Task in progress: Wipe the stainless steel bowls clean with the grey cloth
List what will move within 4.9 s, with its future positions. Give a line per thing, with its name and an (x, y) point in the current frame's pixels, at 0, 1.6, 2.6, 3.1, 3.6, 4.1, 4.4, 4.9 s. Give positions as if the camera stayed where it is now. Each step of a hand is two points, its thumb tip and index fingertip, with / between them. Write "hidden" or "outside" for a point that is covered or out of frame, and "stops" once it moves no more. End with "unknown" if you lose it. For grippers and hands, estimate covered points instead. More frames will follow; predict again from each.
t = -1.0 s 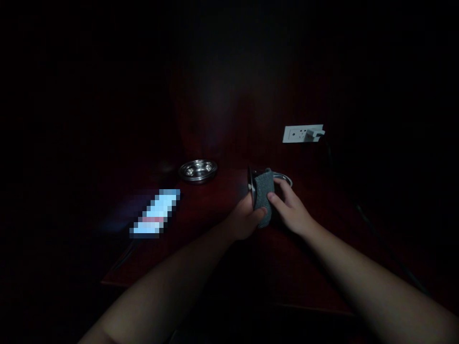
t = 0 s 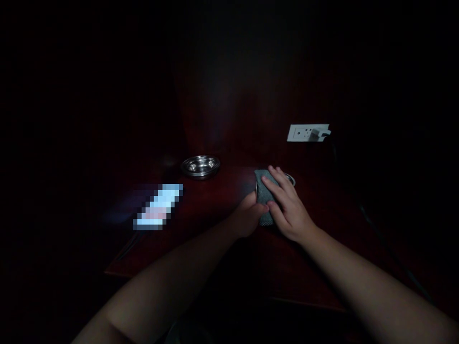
stainless steel bowl: (261, 196) (278, 196) (270, 197) (275, 197) (276, 196) (271, 198) (264, 204) (273, 209)
grey cloth: (266, 193) (295, 189) (283, 190) (299, 194) (297, 194) (286, 188) (274, 197) (284, 195)
left hand: (273, 209)/(280, 190) (292, 230)/(291, 217) (290, 228)/(293, 211) (286, 233)/(292, 225) (292, 249)/(302, 216) (285, 236)/(292, 207) (281, 233)/(291, 211) (283, 242)/(292, 231)
right hand: (269, 203)/(263, 178) (292, 182)/(280, 191) (290, 195)/(278, 172) (295, 180)/(280, 182) (300, 178)/(280, 184) (287, 200)/(279, 169) (265, 210)/(262, 180) (284, 183)/(273, 174)

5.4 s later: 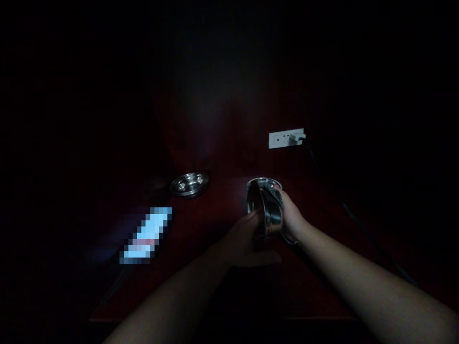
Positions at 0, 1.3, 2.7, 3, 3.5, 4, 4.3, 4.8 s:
grey cloth: (281, 212) (271, 205) (283, 199) (270, 204) (271, 204) (279, 207) (281, 209) (280, 205)
left hand: (286, 268)/(284, 219) (270, 233)/(272, 231) (282, 253)/(287, 221) (276, 240)/(277, 221) (279, 240)/(278, 235) (277, 241)/(281, 234) (276, 242)/(281, 233) (272, 240)/(282, 230)
right hand: (273, 183)/(261, 192) (268, 193)/(257, 180) (282, 187)/(266, 184) (270, 205)/(257, 186) (270, 199)/(257, 184) (276, 186)/(266, 189) (275, 184)/(264, 193) (276, 185)/(263, 189)

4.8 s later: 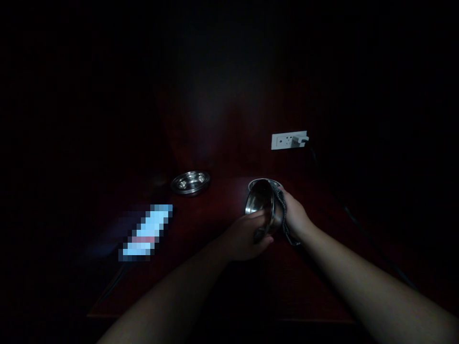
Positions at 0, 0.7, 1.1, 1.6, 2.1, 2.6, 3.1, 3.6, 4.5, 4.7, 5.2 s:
grey cloth: (281, 205) (278, 207) (277, 209) (272, 204) stops
left hand: (272, 240)/(283, 230) (273, 237)/(278, 228) (270, 235)/(274, 227) (267, 234)/(273, 221) (266, 232)/(276, 223) (269, 235)/(272, 230) stops
right hand: (278, 185)/(265, 189) (275, 190)/(263, 182) (270, 189)/(266, 188) (270, 197)/(264, 182) (273, 192)/(262, 180) (268, 201)/(262, 179) (262, 208)/(262, 179) (261, 208)/(261, 183) (263, 210)/(263, 181) (263, 210)/(262, 181) (261, 214)/(262, 181)

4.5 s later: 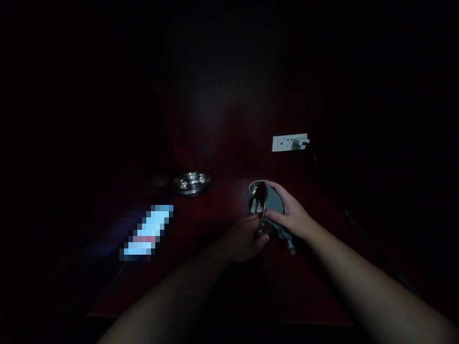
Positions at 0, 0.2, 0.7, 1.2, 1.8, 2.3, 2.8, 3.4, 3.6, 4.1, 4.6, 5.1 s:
grey cloth: (275, 204) (275, 205) (274, 205) (276, 205) (276, 205) (276, 212) (281, 211) (286, 211) (286, 211) (285, 213) (284, 214) (281, 213)
left hand: (269, 239)/(272, 235) (268, 239)/(272, 235) (268, 239)/(271, 234) (268, 239)/(272, 235) (268, 239)/(271, 235) (268, 240)/(273, 234) (269, 242)/(279, 232) (270, 243)/(279, 234) (270, 244)/(281, 234) (270, 245)/(280, 231) stops
right hand: (263, 212)/(263, 184) (264, 212)/(263, 184) (262, 216)/(263, 183) (268, 212)/(263, 183) (265, 214)/(263, 184) (272, 194)/(262, 184) (277, 188)/(265, 187) (279, 185)/(266, 194) (279, 185)/(264, 194) (278, 187)/(266, 193) (280, 191)/(266, 187) (277, 196)/(264, 184)

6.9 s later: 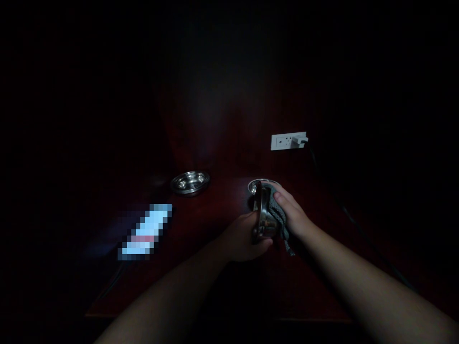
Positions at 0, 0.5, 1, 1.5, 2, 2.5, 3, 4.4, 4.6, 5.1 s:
grey cloth: (279, 212) (279, 212) (279, 213) (279, 213) (279, 212) (276, 211) (276, 207) (282, 199) (282, 200) (284, 202)
right hand: (274, 193)/(262, 183) (274, 193)/(262, 184) (273, 193)/(262, 184) (273, 193)/(261, 184) (273, 193)/(261, 185) (272, 191)/(266, 189) (270, 187)/(260, 189) (278, 195)/(269, 183) (280, 197)/(267, 186) (282, 202)/(265, 195)

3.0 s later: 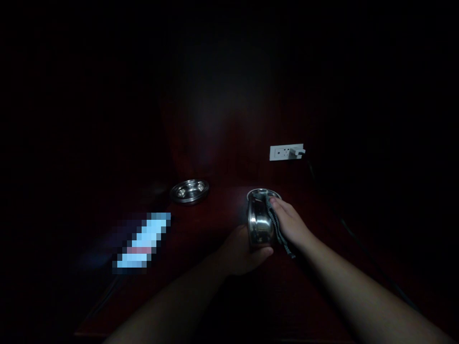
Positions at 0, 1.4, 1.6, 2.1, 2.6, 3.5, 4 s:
grey cloth: (275, 219) (280, 211) (281, 212) (283, 214) (279, 211) (276, 215) (268, 211)
left hand: (272, 252)/(273, 245) (274, 255)/(274, 241) (274, 256)/(273, 244) (275, 258)/(275, 245) (275, 252)/(275, 250) (269, 246)/(276, 237) (254, 227)/(259, 215)
right hand: (269, 198)/(259, 200) (277, 207)/(268, 195) (279, 209)/(266, 197) (281, 214)/(264, 207) (275, 209)/(261, 198) (268, 212)/(259, 196) (255, 244)/(256, 193)

